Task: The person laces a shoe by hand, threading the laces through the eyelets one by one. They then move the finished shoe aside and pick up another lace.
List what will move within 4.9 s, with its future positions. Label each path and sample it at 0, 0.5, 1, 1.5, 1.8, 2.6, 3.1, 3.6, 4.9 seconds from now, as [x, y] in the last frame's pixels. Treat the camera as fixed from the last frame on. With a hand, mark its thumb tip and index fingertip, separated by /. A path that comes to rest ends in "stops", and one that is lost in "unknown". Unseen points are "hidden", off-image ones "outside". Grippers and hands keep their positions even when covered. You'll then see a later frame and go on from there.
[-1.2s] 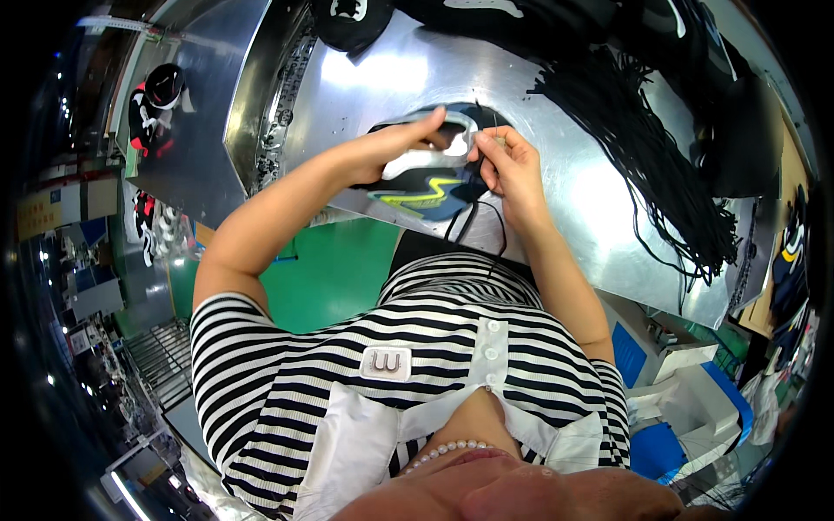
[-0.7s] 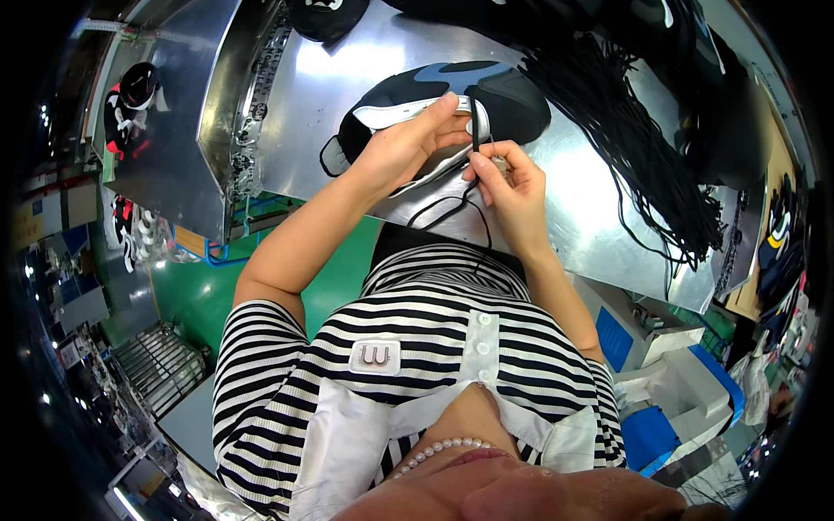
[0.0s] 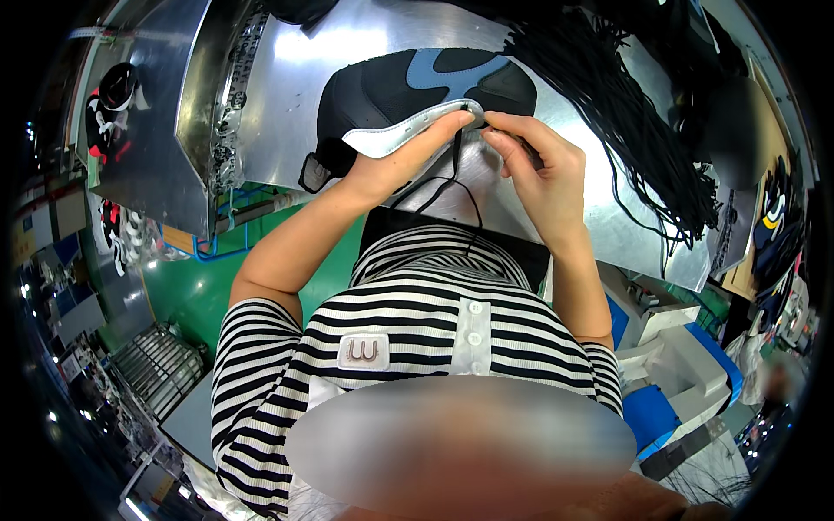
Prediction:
black and blue shoe upper with white trim: [420, 104] [418, 141] [440, 100] [444, 60] [440, 45] outside outside outside [468, 118]
black shoelace: [455, 176] [474, 205] [443, 176] [458, 154] [473, 133] [509, 108] [565, 62] [518, 96] [506, 178]
small lacing awl: hidden hidden [563, 102] [507, 118] [522, 112] [552, 102] [612, 123] hidden [545, 119]
left hand: [454, 126]/[464, 115] [471, 162]/[471, 141] [450, 108]/[448, 114] [456, 110]/[465, 95] [459, 100]/[470, 83] [459, 52]/[486, 34] outside outside [499, 129]/[486, 122]
right hand: [489, 139]/[491, 122] [482, 143]/[497, 125] [520, 102]/[534, 84] [480, 113]/[464, 108] [529, 90]/[493, 90] [542, 103]/[495, 91] [567, 124]/[544, 49] [522, 168]/[519, 159] [523, 117]/[535, 101]

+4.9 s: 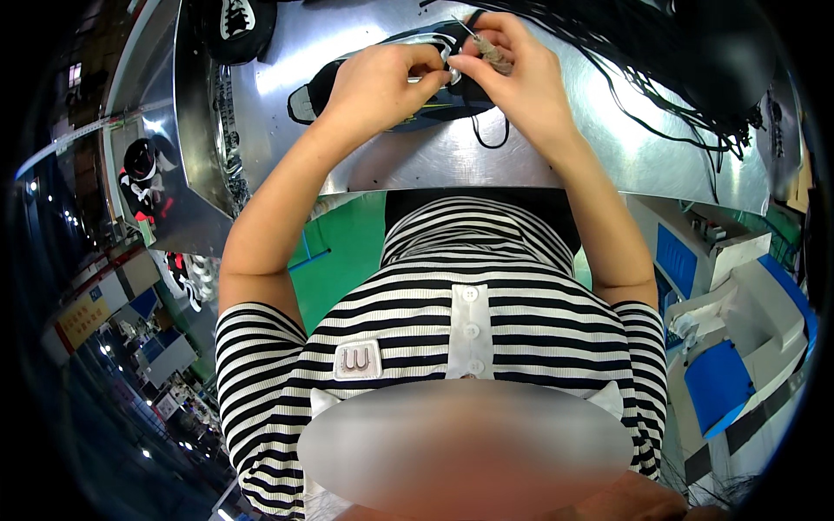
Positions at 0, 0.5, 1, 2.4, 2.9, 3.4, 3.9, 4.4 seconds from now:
black and blue shoe upper with white trim: [410, 81] [416, 77] [402, 84] [421, 91] [440, 60] [428, 65] [426, 78] [423, 82]
black shoelace: [477, 126] [470, 118] [476, 138] [415, 91] [422, 71] [488, 66] [483, 88] [464, 82]
small lacing awl: [486, 47] [479, 98] [493, 113] [543, 68] [557, 50] [532, 48] [496, 62] [494, 73]
left hand: [445, 78]/[435, 77] [436, 83]/[425, 79] [423, 112]/[431, 97] [358, 78]/[360, 74] [368, 142]/[378, 146] [433, 43]/[429, 20] [455, 53]/[455, 71] [455, 64]/[454, 73]
right hand: [457, 56]/[469, 34] [465, 99]/[478, 96] [496, 127]/[507, 107] [500, 69]/[526, 58] [514, 50]/[550, 40] [491, 48]/[483, 39] [465, 68]/[480, 38] [463, 78]/[481, 51]

